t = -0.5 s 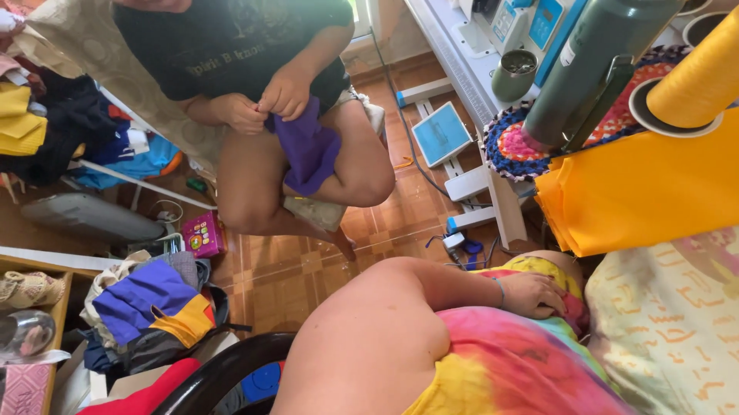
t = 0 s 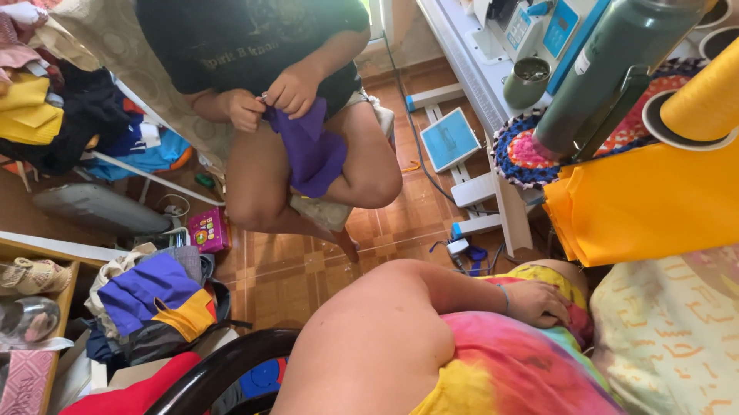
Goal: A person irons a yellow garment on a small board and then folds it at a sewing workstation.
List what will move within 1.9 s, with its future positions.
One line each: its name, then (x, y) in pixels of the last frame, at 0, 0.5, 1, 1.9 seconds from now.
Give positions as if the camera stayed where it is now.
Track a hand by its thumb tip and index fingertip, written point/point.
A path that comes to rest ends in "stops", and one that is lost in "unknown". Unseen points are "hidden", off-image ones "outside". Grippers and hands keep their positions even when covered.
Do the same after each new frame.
left hand: (562, 321)/(573, 323) (565, 321)/(576, 325) outside outside

